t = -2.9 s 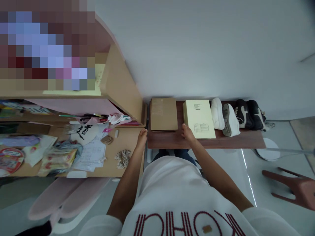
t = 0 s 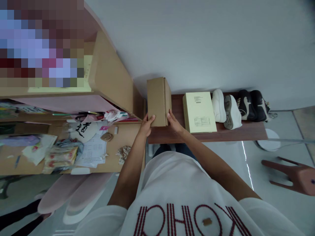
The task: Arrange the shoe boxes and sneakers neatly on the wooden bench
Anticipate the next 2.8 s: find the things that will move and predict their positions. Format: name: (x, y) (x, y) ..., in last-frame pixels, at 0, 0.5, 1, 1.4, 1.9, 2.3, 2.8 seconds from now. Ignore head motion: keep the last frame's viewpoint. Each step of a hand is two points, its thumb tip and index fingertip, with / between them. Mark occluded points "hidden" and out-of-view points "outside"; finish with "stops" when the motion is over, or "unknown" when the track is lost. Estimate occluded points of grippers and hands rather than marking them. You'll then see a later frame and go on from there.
brown cardboard shoe box: (159, 102) (160, 110) (166, 109) (168, 106) (163, 107) stops
left hand: (155, 115)/(153, 109) (159, 119)/(154, 112) (155, 120)/(155, 122) (157, 121)/(155, 122) (153, 119)/(148, 116) stops

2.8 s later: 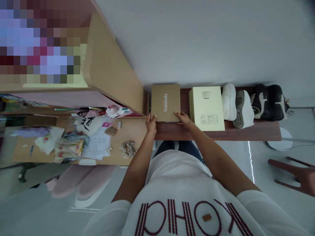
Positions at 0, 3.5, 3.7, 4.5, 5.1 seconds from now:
pale yellow shoe box: (207, 108) (204, 102) (205, 102) (204, 104) (197, 104)
right hand: (174, 111)/(176, 111) (216, 113)/(211, 106) (224, 112)/(218, 105) (217, 116)/(211, 111) (208, 115)/(205, 112)

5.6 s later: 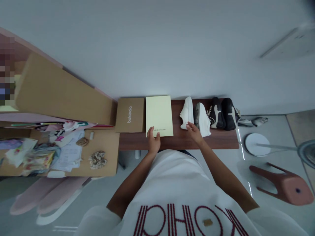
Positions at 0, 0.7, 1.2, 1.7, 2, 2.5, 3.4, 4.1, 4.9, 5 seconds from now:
white sneaker: (202, 119) (201, 120) (201, 114) (197, 112) (196, 112) (195, 112) (197, 113) stops
black sneaker with cream laces: (217, 114) (217, 114) (217, 114) (217, 114) (217, 114) (217, 114) hidden (211, 111) stops
left hand: (157, 133)/(154, 127) (188, 128)/(185, 125) (190, 128)/(190, 125) (187, 126)/(186, 124) stops
right hand: (187, 125)/(186, 123) (201, 137)/(203, 133) (198, 133)/(200, 131) (194, 128)/(194, 126) (193, 127)/(192, 126) (192, 128)/(191, 127) (223, 128)/(228, 124) (221, 125)/(223, 125) (223, 123)/(220, 122) (222, 123)/(221, 122)

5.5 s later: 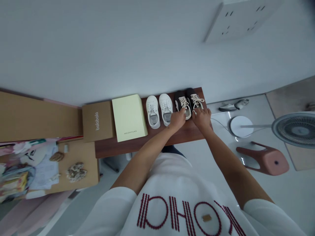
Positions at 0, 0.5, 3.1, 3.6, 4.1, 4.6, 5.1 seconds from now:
black sneaker with cream laces: (183, 105) (182, 107) (184, 109) (184, 112) stops
black sneaker with cream laces: (195, 102) (197, 108) stops
left hand: (184, 116)/(184, 110) (158, 136)/(159, 136) (121, 141)/(118, 139) (117, 139)/(120, 132) (124, 137)/(120, 131) (87, 135)/(87, 132) (73, 150)/(76, 138)
right hand: (194, 113)/(194, 111) (173, 132)/(172, 129) (176, 122)/(181, 116) (138, 127)/(140, 128) (133, 129)/(143, 120) (117, 135)/(123, 125) (109, 133)/(112, 130)

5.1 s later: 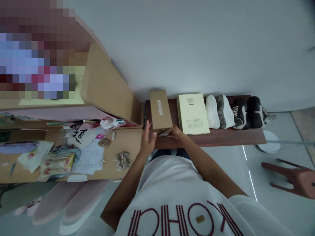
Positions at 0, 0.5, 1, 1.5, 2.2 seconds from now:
left hand: (155, 132)/(150, 122) (162, 131)/(158, 123) (152, 128)/(149, 123) (147, 136)/(145, 133) (147, 123)/(144, 121)

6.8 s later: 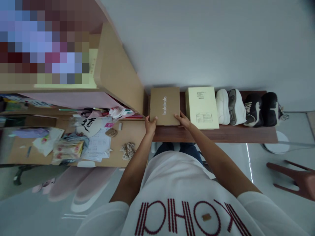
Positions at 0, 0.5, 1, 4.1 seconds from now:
brown cardboard shoe box: (165, 106) (166, 104) (167, 103) (171, 103)
left hand: (156, 117)/(152, 115) (158, 115)/(153, 113) (159, 112)/(151, 108) unknown
right hand: (174, 114)/(177, 109) (175, 111)/(177, 109) (181, 108)/(184, 103) (219, 111)/(216, 106)

